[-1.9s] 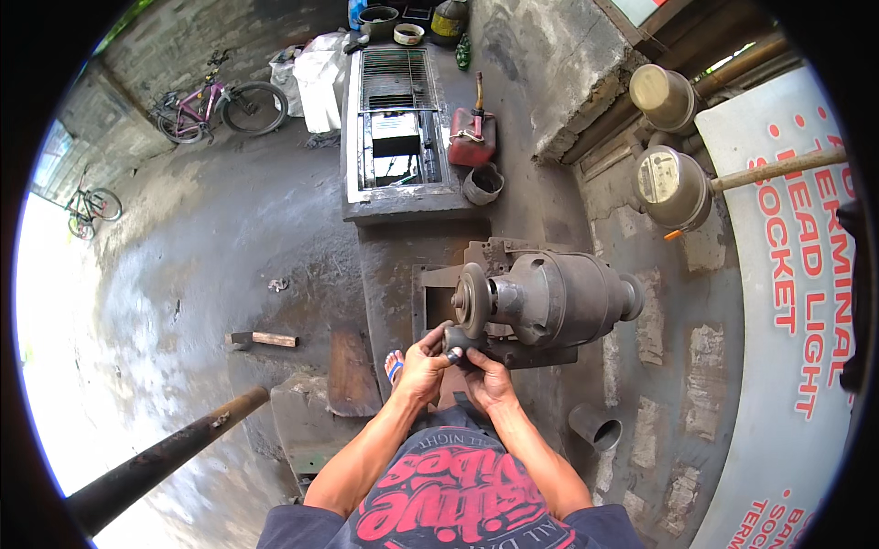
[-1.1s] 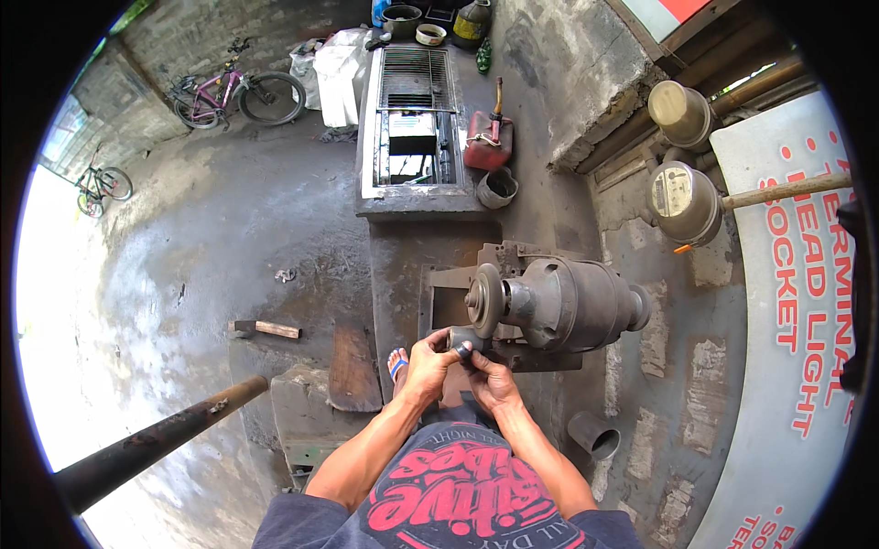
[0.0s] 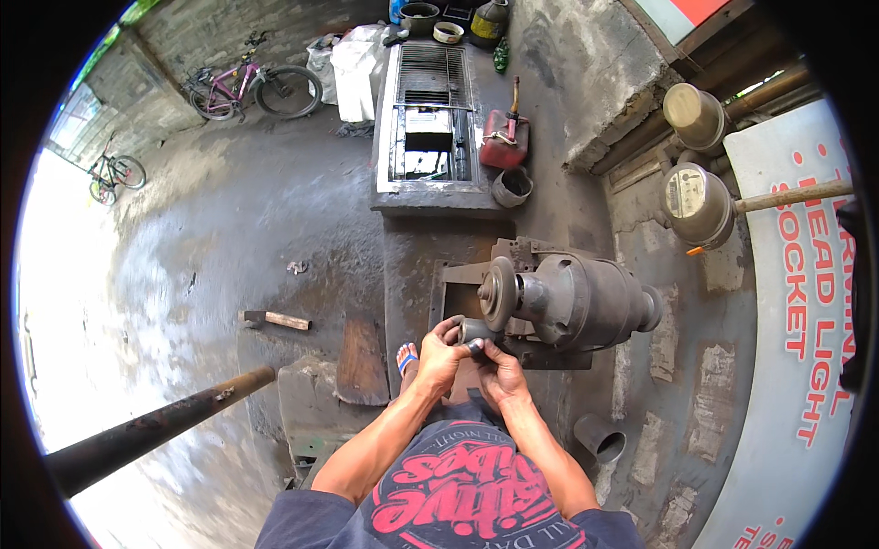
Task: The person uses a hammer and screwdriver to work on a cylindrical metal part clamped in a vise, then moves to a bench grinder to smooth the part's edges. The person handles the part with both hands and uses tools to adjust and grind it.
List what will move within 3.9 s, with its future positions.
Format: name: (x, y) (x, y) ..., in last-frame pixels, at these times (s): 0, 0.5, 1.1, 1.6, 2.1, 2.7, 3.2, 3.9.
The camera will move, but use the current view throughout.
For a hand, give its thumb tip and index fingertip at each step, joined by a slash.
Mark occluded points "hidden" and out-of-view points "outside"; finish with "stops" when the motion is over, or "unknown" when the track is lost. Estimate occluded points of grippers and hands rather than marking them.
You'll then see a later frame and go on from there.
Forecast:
cylindrical metal starter solenoid: (475, 332) (474, 336) (496, 341) (494, 342) (471, 333) stops
left hand: (480, 343)/(464, 316) (477, 345)/(466, 323) (505, 346)/(498, 332) (502, 351)/(494, 330) (474, 343)/(466, 324) (480, 346)/(477, 324) (471, 352)/(463, 325) (471, 347)/(463, 317)
right hand: (488, 345)/(482, 335) (485, 349)/(483, 330) (510, 346)/(503, 336) (506, 350)/(503, 337) (481, 342)/(478, 329) (489, 345)/(488, 332) (481, 349)/(479, 334) (479, 343)/(478, 331)

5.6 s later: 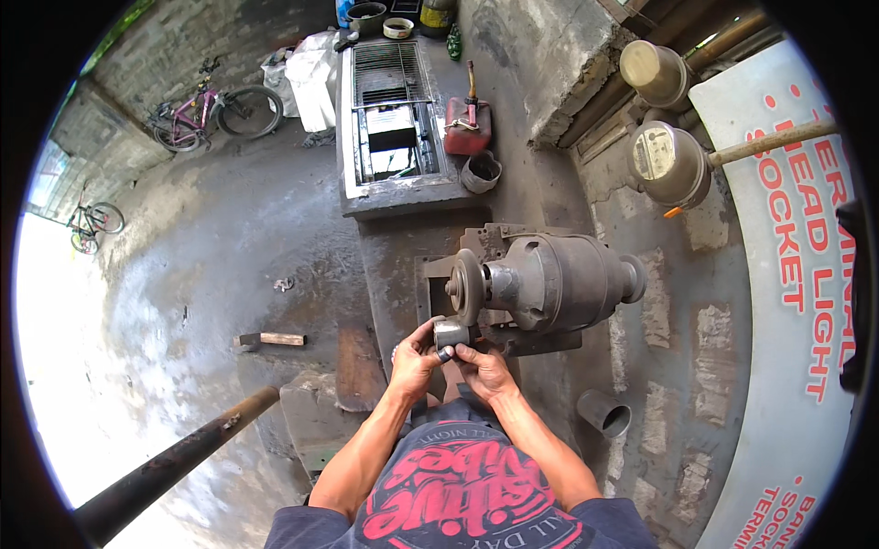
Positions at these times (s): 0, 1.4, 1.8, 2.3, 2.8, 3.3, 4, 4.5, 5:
cylindrical metal starter solenoid: (450, 334) (451, 327) (466, 338) (465, 329) (464, 328) (474, 332) stops
left hand: (452, 350)/(442, 317) (454, 344)/(444, 311) (472, 352)/(463, 326) (470, 335)/(463, 316) (471, 329)/(464, 316) (481, 329)/(467, 317) (476, 336)/(465, 318) stops
right hand: (462, 343)/(456, 329) (465, 340)/(464, 318) (462, 358)/(469, 325) (467, 346)/(465, 328) (473, 331)/(469, 325) (483, 334)/(482, 322) (487, 332)/(474, 325) (497, 342)/(484, 336) (490, 332)/(477, 330)

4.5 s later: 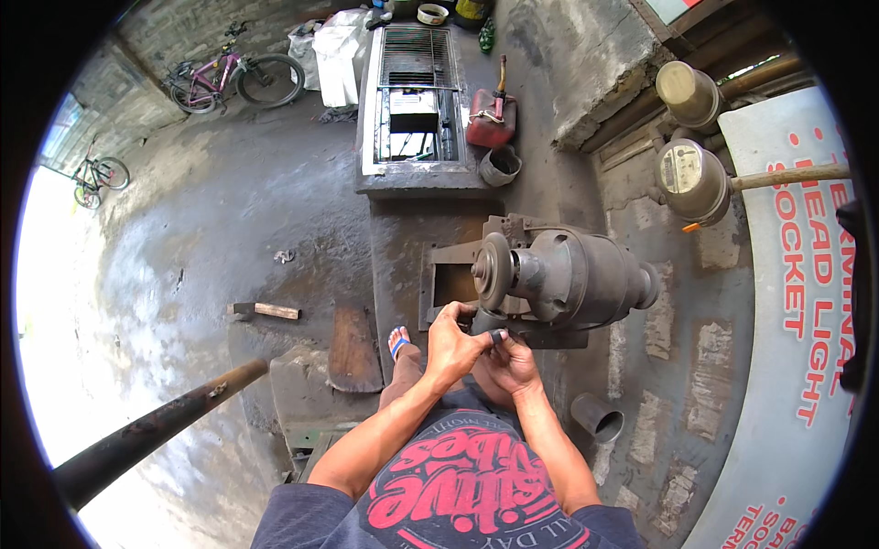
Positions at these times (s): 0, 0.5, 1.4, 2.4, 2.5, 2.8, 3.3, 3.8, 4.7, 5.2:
right hand: (511, 337)/(498, 330) (504, 327)/(491, 323) (488, 338)/(501, 318) (493, 325)/(489, 314) (496, 324)/(488, 317) (503, 321)/(493, 322) (509, 312)/(493, 314) (506, 323)/(493, 324) stops

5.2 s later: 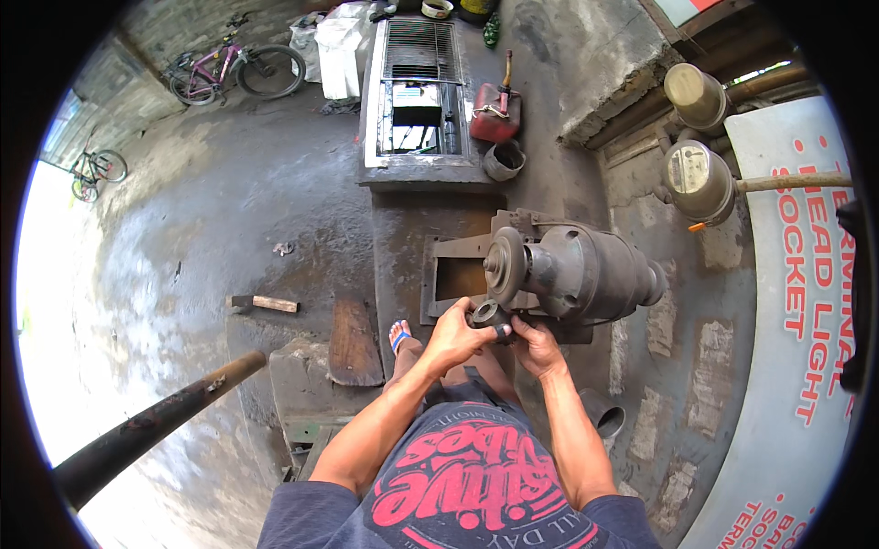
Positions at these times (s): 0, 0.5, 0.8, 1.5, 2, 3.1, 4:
cylindrical metal starter solenoid: (489, 317) (486, 327) (476, 329) (474, 317) (473, 331) (488, 328) (463, 357)
left hand: (501, 334)/(480, 317) (483, 345)/(478, 312) (478, 350)/(471, 317) (483, 341)/(467, 310) (459, 327)/(468, 329) (474, 303)/(486, 317) (440, 335)/(481, 347)
right hand: (515, 315)/(499, 315) (496, 352)/(495, 328) (491, 341)/(488, 325) (493, 327)/(487, 312) (484, 339)/(476, 326) (491, 328)/(486, 323) (556, 310)/(549, 309)

